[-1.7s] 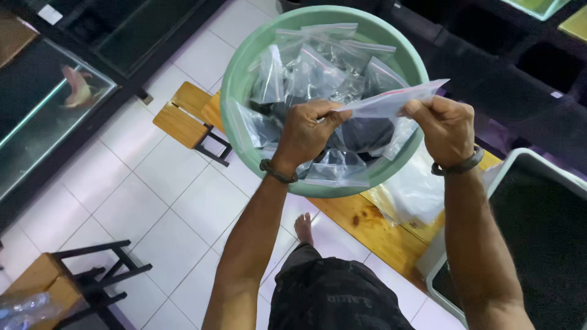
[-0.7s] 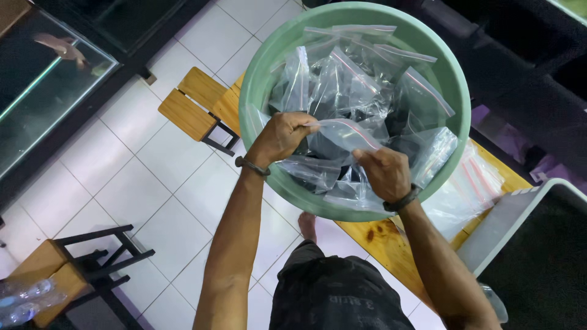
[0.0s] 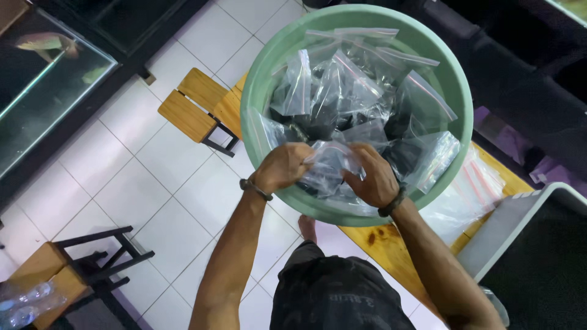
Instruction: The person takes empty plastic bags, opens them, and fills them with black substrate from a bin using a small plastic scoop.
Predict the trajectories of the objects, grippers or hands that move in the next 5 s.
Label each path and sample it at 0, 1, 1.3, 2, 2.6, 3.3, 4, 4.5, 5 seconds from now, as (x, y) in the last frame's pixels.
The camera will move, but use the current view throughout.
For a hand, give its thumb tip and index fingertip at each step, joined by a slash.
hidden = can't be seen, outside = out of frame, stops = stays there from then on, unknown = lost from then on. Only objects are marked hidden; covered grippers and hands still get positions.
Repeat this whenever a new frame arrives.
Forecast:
clear zip bag filled with black substrate: (341, 92) (342, 107) (325, 104) (332, 97) stops
clear zip bag with red seal: hidden hidden hidden hidden hidden hidden (463, 195) (447, 209) (479, 232)
left hand: (314, 163)/(316, 164) (340, 89)/(331, 74) (315, 80)/(316, 83) (296, 91)/(311, 75) (293, 140)/(298, 119) (442, 168)/(458, 156) (441, 204)/(441, 190) (421, 209)/(411, 203) (469, 253)/(461, 255)
right hand: (341, 171)/(346, 157) (352, 111)/(353, 114) (332, 116)/(335, 124) (318, 115)/(321, 104) (297, 149)/(303, 128) (431, 173)/(443, 152) (437, 212)/(453, 213) (442, 228)/(444, 235) (453, 246)/(499, 243)

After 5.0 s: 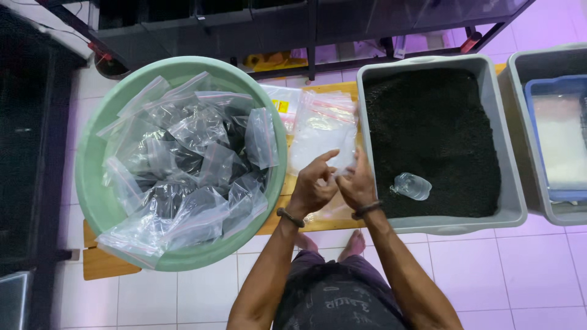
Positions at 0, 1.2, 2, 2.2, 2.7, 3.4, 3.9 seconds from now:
clear zip bag with red seal: (327, 156) (407, 172) (409, 172) (411, 167) (413, 165) (419, 138) (446, 145)
left hand: (334, 176)/(328, 183) (440, 175)/(431, 176) (438, 181)/(437, 175) (437, 189)/(436, 178) (441, 178)/(439, 180) (446, 149)/(446, 149) (442, 153)/(440, 151)
right hand: (336, 176)/(358, 145) (431, 182)/(429, 190) (429, 180)/(429, 173) (434, 181)/(426, 179) (442, 172)/(435, 170) (439, 152)/(443, 137) (460, 144)/(456, 133)

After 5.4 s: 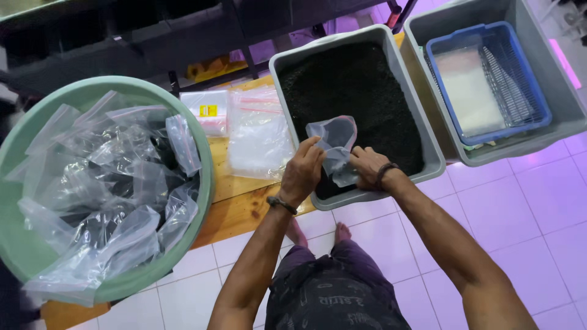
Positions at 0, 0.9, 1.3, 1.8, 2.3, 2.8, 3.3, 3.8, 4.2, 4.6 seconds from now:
clear zip bag with red seal: (333, 139) (347, 152) (345, 149) (348, 141) (355, 153) (344, 153) stops
small clear plastic scoop: (345, 172) (371, 162) (373, 162) (415, 130) (364, 132) (397, 143) (372, 167) (376, 161) (376, 155) (387, 140)
left hand: (325, 152)/(322, 153) (339, 163)/(338, 162) (335, 159)/(334, 158) (330, 146)/(334, 144) (344, 141)/(349, 143) (324, 160)/(329, 154) (332, 165)/(338, 161) stops
right hand: (360, 182)/(351, 164) (378, 161)/(364, 158) (374, 172)/(361, 150) (406, 143)/(406, 108) (375, 130)/(349, 123) (413, 139)/(392, 127) (375, 160)/(364, 161) (376, 152)/(363, 153) (385, 161)/(366, 143) (389, 152)/(372, 118)

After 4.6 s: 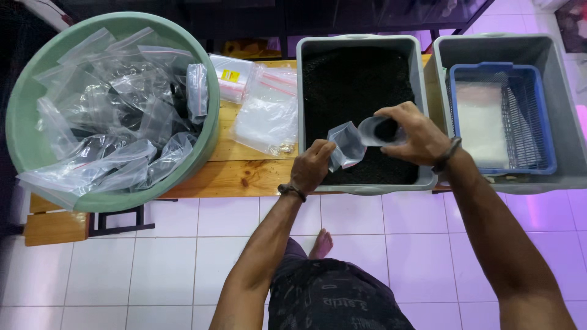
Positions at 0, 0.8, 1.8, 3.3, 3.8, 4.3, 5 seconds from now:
small clear plastic scoop: (381, 131) (391, 122) (392, 124) (361, 166) (378, 126) (367, 129) (357, 168)
right hand: (383, 150)/(375, 113) (409, 128)/(390, 107) (388, 146)/(387, 109) (358, 152)/(351, 150) (385, 145)/(379, 107) (384, 130)/(357, 117) (365, 171)/(351, 160)

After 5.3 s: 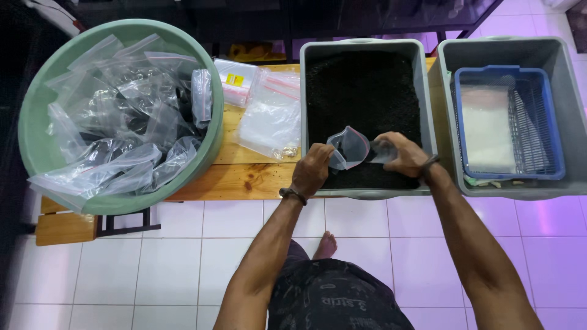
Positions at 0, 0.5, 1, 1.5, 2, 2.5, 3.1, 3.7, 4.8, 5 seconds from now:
small clear plastic scoop: (382, 151) (374, 139) (394, 126) (362, 172) (408, 127) (372, 137) (392, 136) (374, 156) (400, 127) (394, 147)
right hand: (385, 168)/(376, 140) (385, 142)/(366, 127) (413, 137)/(398, 110) (362, 173)/(358, 159) (403, 151)/(405, 115) (389, 144)/(361, 127) (406, 137)/(391, 124) (378, 169)/(367, 148) (415, 126)/(399, 113) (400, 145)/(392, 137)

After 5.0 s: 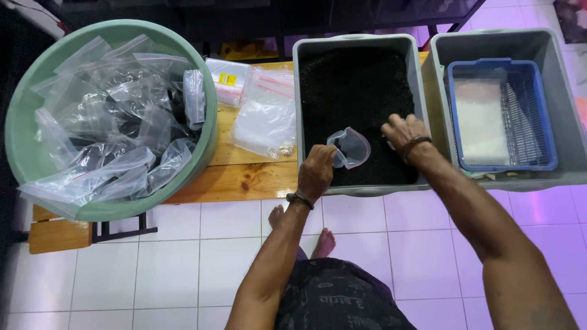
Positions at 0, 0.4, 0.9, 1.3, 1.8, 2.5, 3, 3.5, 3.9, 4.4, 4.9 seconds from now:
small clear plastic scoop: (391, 142) (368, 168) (388, 131) (365, 136) (381, 136) (391, 136) (366, 140) (390, 125) (360, 168) (386, 145) (370, 143)
right hand: (396, 141)/(388, 133) (377, 177)/(361, 159) (392, 149)/(384, 113) (376, 134)/(357, 127) (396, 138)/(382, 127) (390, 157)/(387, 124) (379, 143)/(358, 125) (406, 132)/(398, 111) (366, 167)/(350, 157) (388, 165)/(383, 134) (384, 149)/(360, 127)

